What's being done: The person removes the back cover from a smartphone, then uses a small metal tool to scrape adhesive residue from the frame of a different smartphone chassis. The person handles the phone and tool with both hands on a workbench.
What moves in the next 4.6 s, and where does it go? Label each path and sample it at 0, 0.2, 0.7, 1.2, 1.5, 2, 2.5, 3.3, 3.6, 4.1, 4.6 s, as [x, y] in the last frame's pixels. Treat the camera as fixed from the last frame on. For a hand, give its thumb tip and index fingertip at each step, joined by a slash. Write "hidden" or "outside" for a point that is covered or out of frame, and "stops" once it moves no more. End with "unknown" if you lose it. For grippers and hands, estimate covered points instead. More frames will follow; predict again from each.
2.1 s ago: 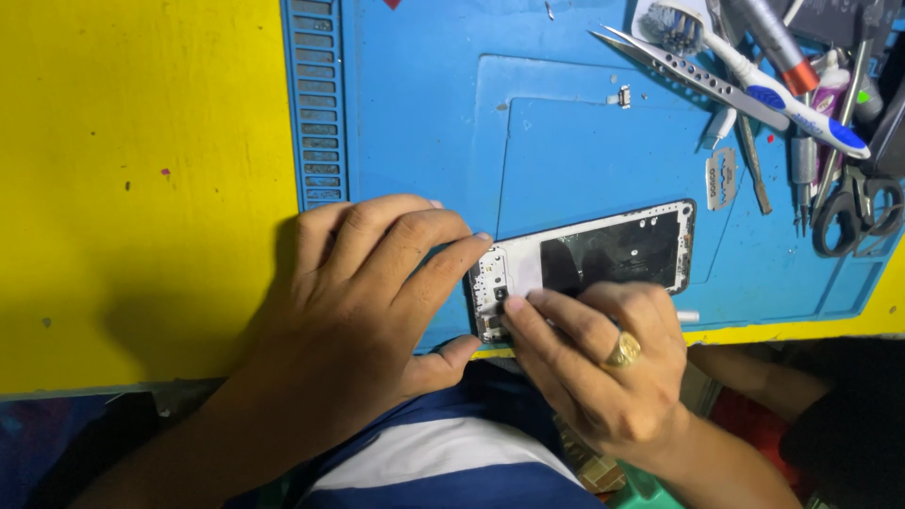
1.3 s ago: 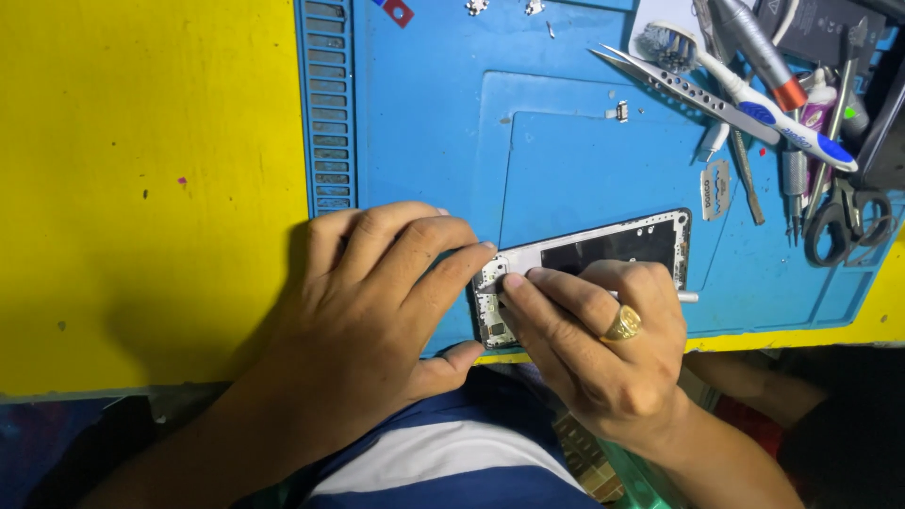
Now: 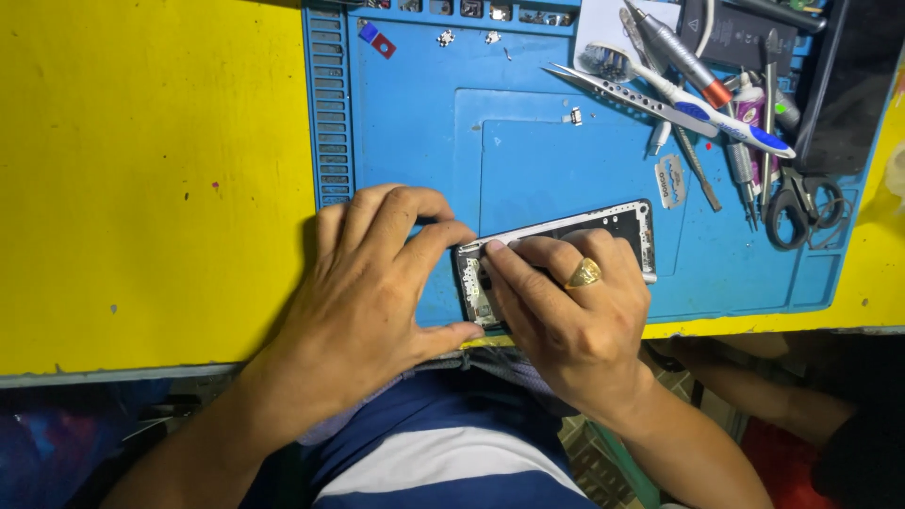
black and silver phone chassis: [554, 260] [561, 263] [630, 286] [422, 155] [397, 357] [430, 353] [440, 359] [421, 349] [428, 342] stops
slim metal craft knife: [563, 263] [662, 266] [785, 339] [620, 304] [583, 287] [556, 292] [554, 293] [552, 288] [553, 282] [549, 271] [546, 254]
left hand: [474, 343]/[466, 238] [526, 320]/[506, 218] [617, 303]/[583, 275] [308, 136]/[495, 129] [443, 367]/[396, 195] [473, 412]/[435, 337] [456, 424]/[461, 392] [467, 377]/[438, 270] [471, 370]/[440, 266] stops
right hand: [494, 256]/[496, 245] [611, 254]/[617, 242] [748, 288]/[765, 278] [593, 298]/[564, 285] [526, 288]/[525, 277] [494, 306]/[493, 287] [492, 308]/[490, 288] [492, 303]/[489, 282] [494, 300]/[489, 279] [489, 290]/[485, 269] [478, 265]/[478, 247]

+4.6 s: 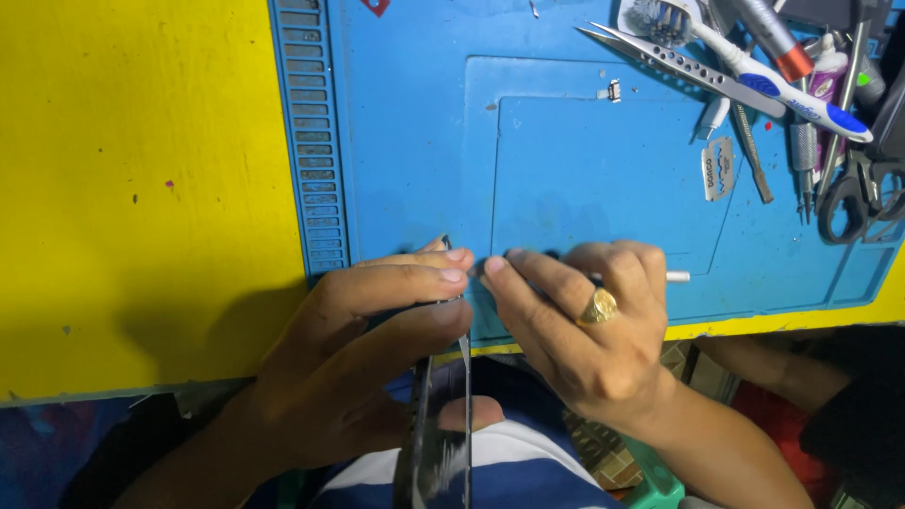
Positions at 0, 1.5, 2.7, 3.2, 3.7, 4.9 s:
slim metal craft knife: [574, 276] [581, 310] [581, 288] [579, 276] [575, 255] [577, 295]
right hand: [492, 284]/[492, 266] [503, 327]/[500, 303] [496, 298]/[496, 275] [493, 285]/[492, 260] [492, 265]/[490, 243] [496, 309]/[498, 280]

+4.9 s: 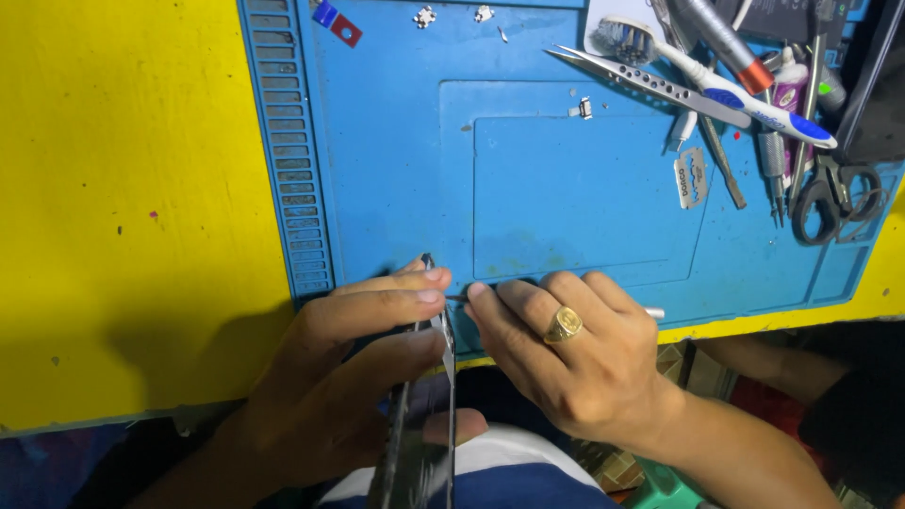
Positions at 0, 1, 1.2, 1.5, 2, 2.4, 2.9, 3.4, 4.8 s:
black and silver phone chassis: [421, 407] [401, 407] [400, 407] [403, 410] [406, 413] [440, 430] [446, 454] [445, 454] [413, 446]
slim metal craft knife: [554, 304] [552, 298] [553, 297] [557, 329] [557, 324] [562, 361] [568, 381] [565, 385] [560, 342]
left hand: [469, 436]/[434, 343] [463, 426]/[411, 340] [465, 430]/[412, 338] [467, 431]/[415, 345] [470, 436]/[414, 368] [468, 465]/[460, 475] [445, 477]/[458, 475] [449, 467]/[456, 488] [471, 453]/[408, 452]
right hand: [476, 320]/[477, 292] [478, 310]/[476, 283] [475, 306]/[472, 281] [477, 328]/[479, 311] [478, 327]/[481, 313] [488, 363]/[486, 343] [494, 390]/[491, 363] [487, 381]/[489, 363] [478, 338]/[481, 329]

